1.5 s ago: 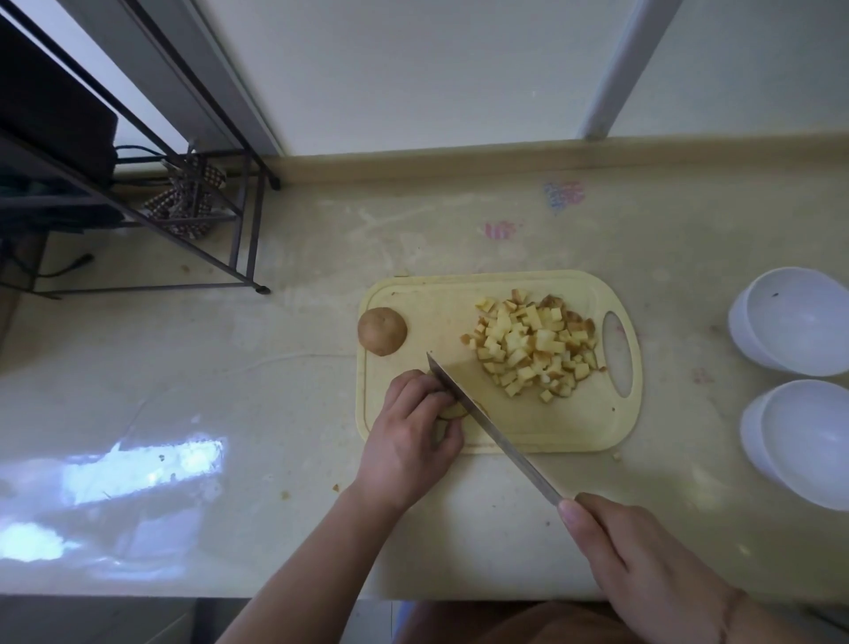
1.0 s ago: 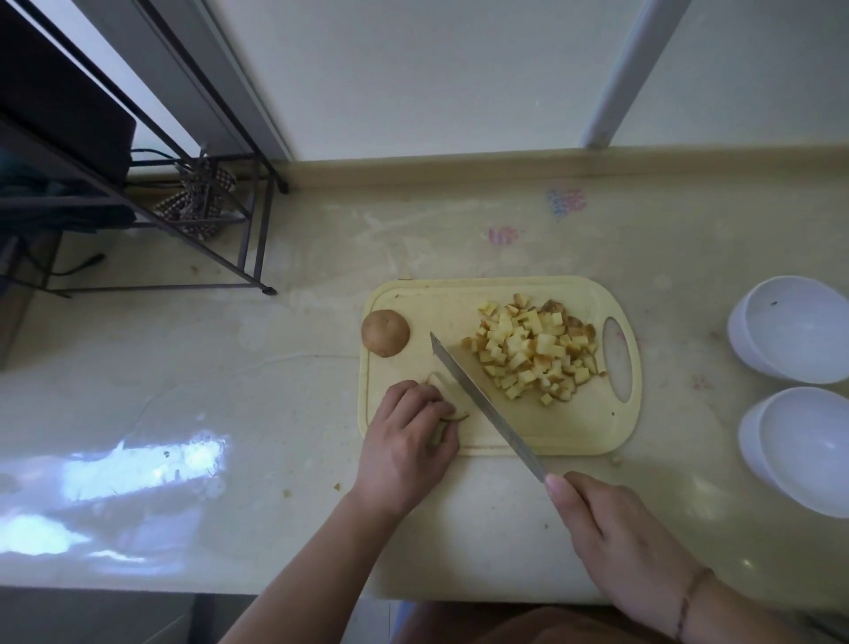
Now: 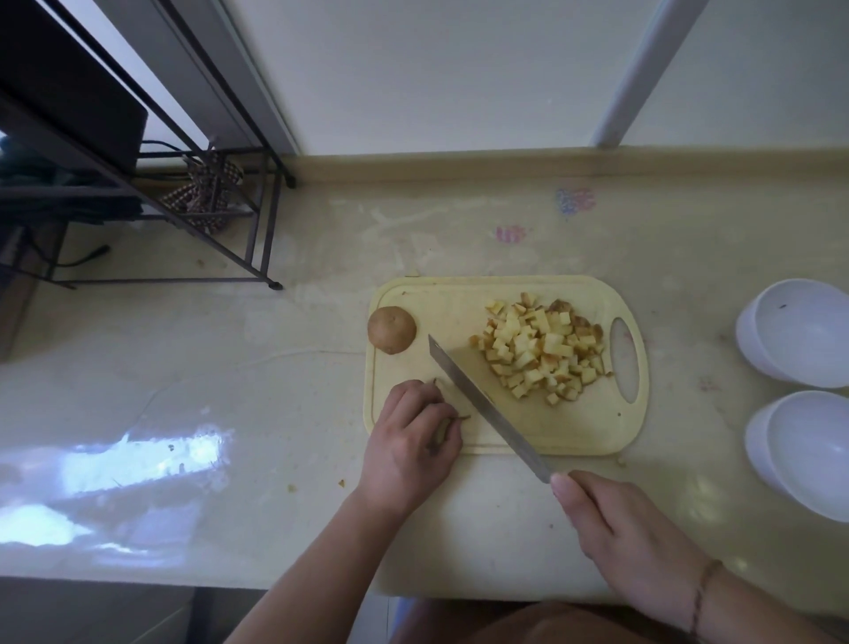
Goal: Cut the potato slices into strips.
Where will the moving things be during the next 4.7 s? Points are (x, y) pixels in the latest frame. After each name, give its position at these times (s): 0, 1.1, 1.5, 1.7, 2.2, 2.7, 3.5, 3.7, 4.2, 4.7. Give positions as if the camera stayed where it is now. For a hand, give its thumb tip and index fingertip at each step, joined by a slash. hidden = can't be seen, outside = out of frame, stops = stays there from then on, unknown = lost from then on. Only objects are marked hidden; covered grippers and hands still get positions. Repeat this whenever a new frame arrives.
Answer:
steel cleaver with brown handle: (497, 420) (492, 437) (498, 480) (499, 481) (500, 481) (590, 510) (607, 469) (588, 463) (511, 415) (516, 407)
bunch of potato slices and strips: (446, 404) (461, 408) (466, 441) (469, 440) (472, 423) (466, 391) (463, 396) stops
left hand: (454, 414)/(448, 411) (409, 414)/(417, 407) (463, 457)/(467, 392) (461, 463)/(469, 416) (462, 446)/(464, 404) (460, 404)/(477, 362) (450, 415)/(476, 364) (453, 417)/(463, 366) (469, 408)/(444, 364) (472, 418)/(465, 374)
right hand: (561, 479)/(583, 524) (570, 506)/(576, 521) (553, 502)/(585, 511) (558, 509)/(590, 506) (565, 517)/(593, 515) (680, 574)/(702, 573) (720, 577)/(684, 564) (651, 523)/(632, 538) (568, 486)/(561, 522) (569, 471)/(587, 519)

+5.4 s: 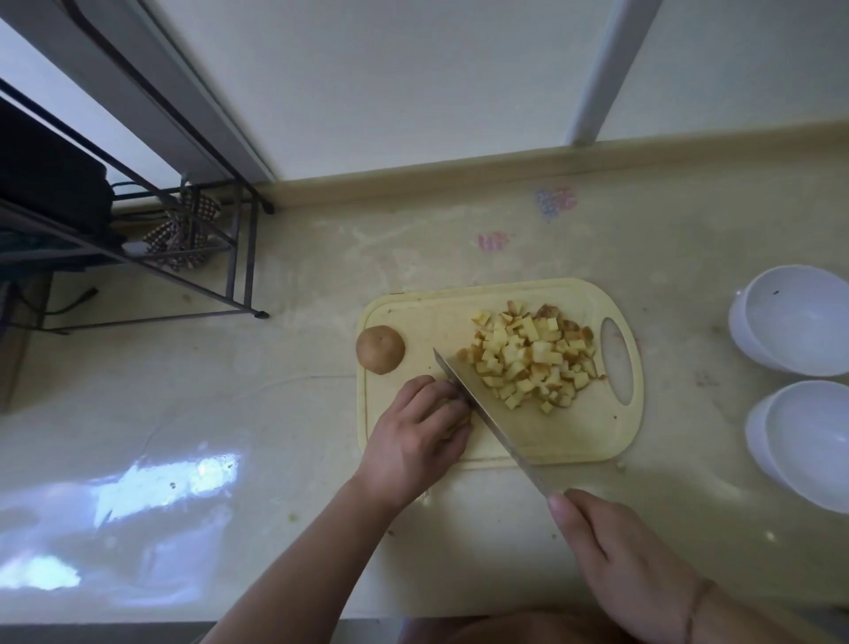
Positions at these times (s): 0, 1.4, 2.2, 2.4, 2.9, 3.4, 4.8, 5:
steel cleaver with brown handle: (501, 436) (491, 408) (510, 467) (478, 422) (495, 429) (484, 454) (513, 405) (500, 423)
bunch of potato slices and strips: (458, 408) (460, 411) (460, 415) (454, 422) (449, 415) (447, 425) hidden hidden
left hand: (464, 416)/(461, 402) (465, 421)/(460, 408) (462, 427)/(459, 412) (463, 427)/(458, 413) (454, 431)/(444, 421) (450, 427)/(448, 419) (371, 424)/(368, 390) (366, 412)/(364, 387)
right hand: (553, 497)/(570, 538) (553, 464)/(562, 518) (565, 538)/(587, 574) (539, 484)/(548, 527) (557, 502)/(566, 540) (560, 531)/(566, 556) (582, 459)/(600, 503) (574, 495)/(595, 513)

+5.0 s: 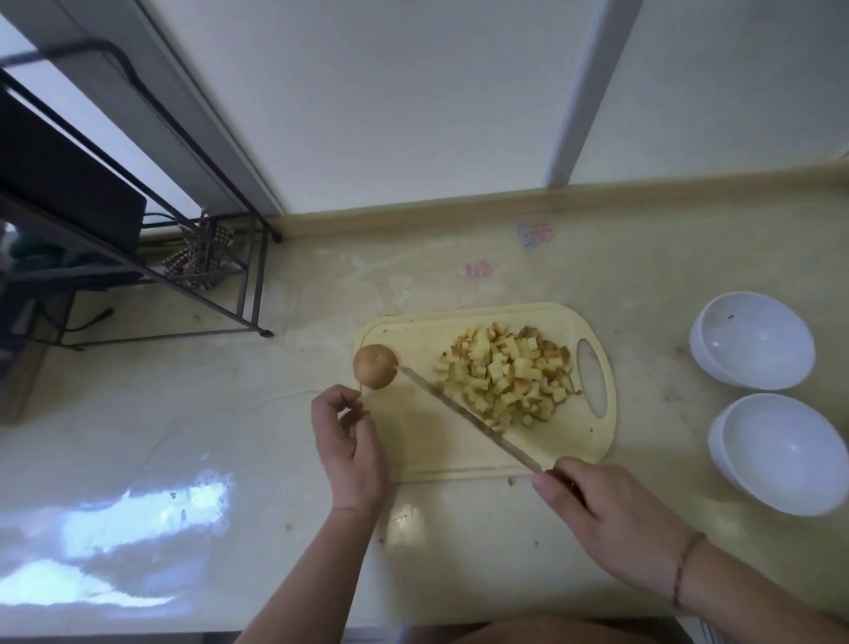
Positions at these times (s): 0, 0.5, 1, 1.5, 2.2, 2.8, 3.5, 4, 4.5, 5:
steel cleaver with brown handle: (482, 426) (520, 449) (535, 440) (482, 415) (467, 429) (464, 446) (447, 422) (455, 452) (437, 422) (436, 443)
brown-skinned potato half: (375, 367) (375, 367) (378, 359) (417, 418) (431, 435) (425, 439) (425, 439) (425, 443) stops
left hand: (361, 420)/(360, 397) (465, 406)/(442, 413) (402, 373)/(393, 345) (434, 442)/(414, 410) (453, 453)/(430, 415) (438, 451)/(432, 424) (437, 455)/(425, 431) (433, 453)/(426, 432) (432, 454)/(423, 431) (430, 454)/(421, 439)
right hand: (545, 484)/(569, 511) (637, 527)/(571, 448) (656, 531)/(607, 469) (538, 462)/(573, 504) (511, 457)/(554, 505) (521, 481)/(559, 531) (504, 459)/(542, 504) (535, 505)/(556, 541) (488, 453)/(527, 496) (500, 484)/(528, 533)

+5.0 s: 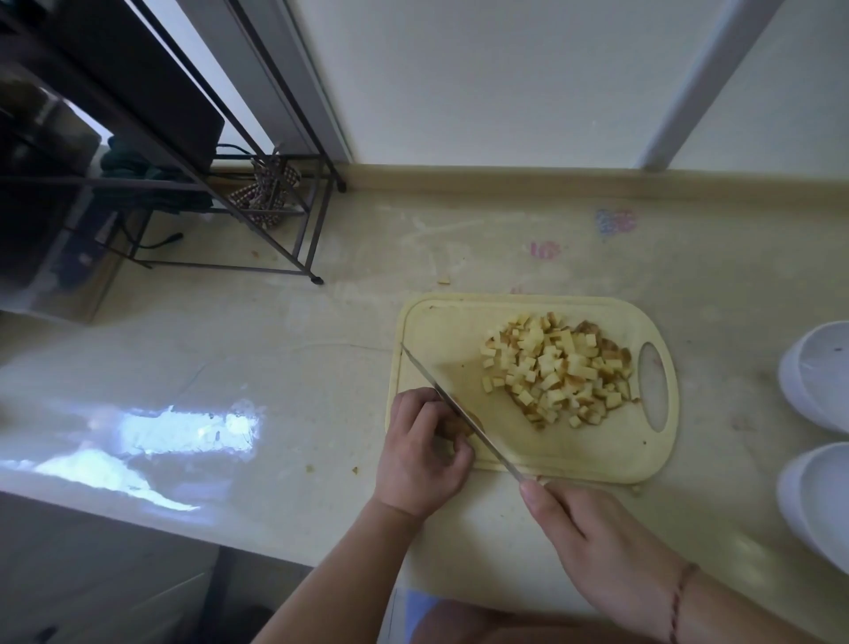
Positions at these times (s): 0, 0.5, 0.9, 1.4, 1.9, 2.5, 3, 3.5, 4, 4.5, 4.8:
steel cleaver with brown handle: (470, 421) (454, 396) (464, 404) (474, 423) (457, 394) (458, 419) (457, 425) (442, 406) (466, 444) (518, 506) (522, 507)
brown-skinned potato half: (451, 421) (447, 419) (450, 419) (455, 423) (445, 423) (444, 431) (444, 429) (450, 427) (478, 446) (487, 463) (494, 467)
small potato wedge with skin: hidden hidden hidden hidden hidden hidden hidden hidden (504, 466) (524, 500) (532, 503)
left hand: (459, 432)/(452, 415) (458, 431)/(450, 418) (460, 437)/(454, 414) (463, 432)/(456, 412) (448, 429)/(448, 419) (450, 427)/(444, 425) (450, 428)/(444, 426) (455, 435)/(448, 432) (388, 432)/(383, 413) (490, 480)/(497, 437) (501, 481)/(510, 446)
right hand: (533, 476)/(550, 533) (503, 444)/(531, 501) (521, 458)/(556, 508) (547, 484)/(573, 533) (512, 439)/(546, 490) (520, 468)/(556, 522) (526, 474)/(546, 528) (492, 459)/(534, 511) (553, 522)/(557, 514) (543, 551)/(553, 506) (559, 562)/(557, 507)

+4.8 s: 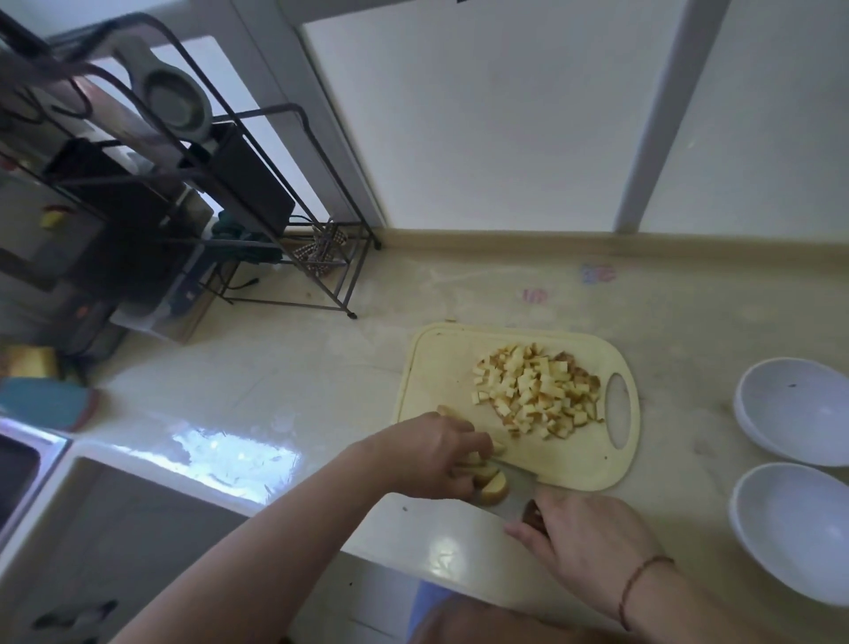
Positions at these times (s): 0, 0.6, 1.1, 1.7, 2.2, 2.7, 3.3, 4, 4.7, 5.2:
steel cleaver with brown handle: (486, 490) (470, 496) (468, 476) (469, 475) (468, 479) (480, 490) (469, 479) (472, 482) (470, 481) (492, 492)
brown-skinned potato half: (468, 459) (469, 472) (456, 417) (446, 421) (446, 425) (446, 419) (446, 423) (446, 421) (445, 419) (439, 411)
thin oval potato slice: (495, 446) (495, 446) (495, 446) (495, 446) (495, 446) (495, 446) (495, 446) (484, 430) hidden hidden
left hand: (475, 473)/(487, 448) (463, 481)/(485, 452) (451, 420)/(467, 401) (445, 402)/(459, 404) (442, 411)/(448, 408) (503, 487)/(506, 469) (439, 404)/(453, 410) (463, 436)/(485, 428) (443, 438)/(460, 404) (435, 427)/(447, 392)
right hand: (500, 522)/(522, 502) (492, 529)/(519, 506) (537, 527)/(527, 498) (517, 521)/(528, 500) (512, 520)/(525, 500) (542, 520)/(529, 497) (525, 525)/(527, 506) (531, 522)/(529, 503) (533, 526)/(528, 502) (574, 550)/(561, 526)

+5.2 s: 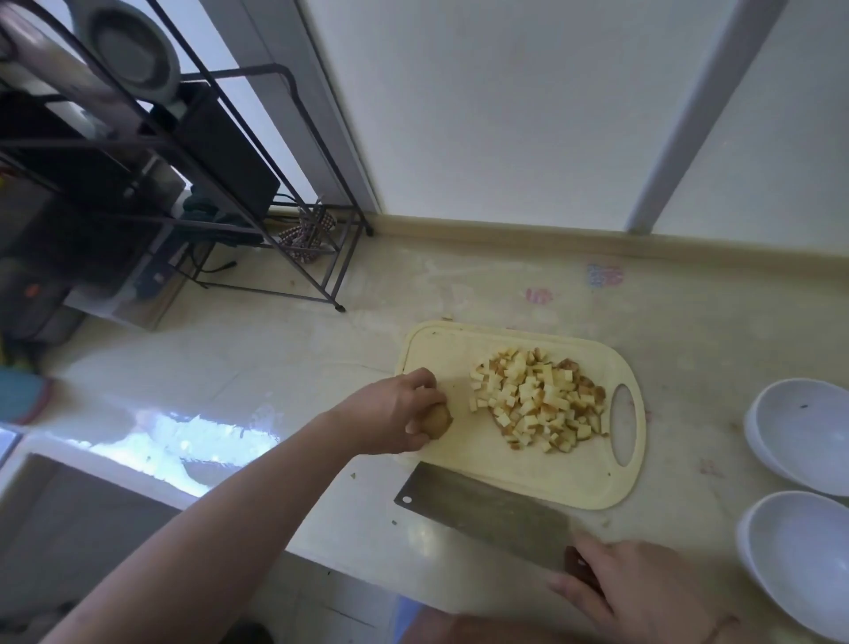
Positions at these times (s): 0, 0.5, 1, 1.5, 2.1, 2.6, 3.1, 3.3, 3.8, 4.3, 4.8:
steel cleaver with brown handle: (494, 517) (471, 418) (459, 414) (459, 428) (448, 403) (450, 423) (446, 421) (448, 410) (445, 430) (435, 425) (449, 416)
brown-skinned potato half: (434, 420) (435, 417) (438, 420) (441, 421) (438, 425) (438, 427) (435, 432) (436, 430) (430, 436) (426, 437) (425, 429)
left hand: (429, 436)/(443, 398) (448, 434)/(430, 397) (450, 438)/(437, 397) (445, 432)/(444, 411) (450, 437)/(441, 408) (443, 435)/(441, 426) (444, 434)/(443, 423) (445, 438)/(440, 428) (436, 436)/(433, 433) (434, 436)/(431, 431) (429, 442)/(429, 440)
right hand: (592, 600)/(563, 550) (508, 462)/(526, 514) (495, 452)/(516, 502) (501, 476)/(531, 527) (490, 438)/(509, 495) (491, 470)/(516, 523) (479, 464)/(504, 520) (489, 451)/(510, 503) (487, 483)/(513, 532) (468, 466)/(484, 523) (486, 462)/(513, 512)

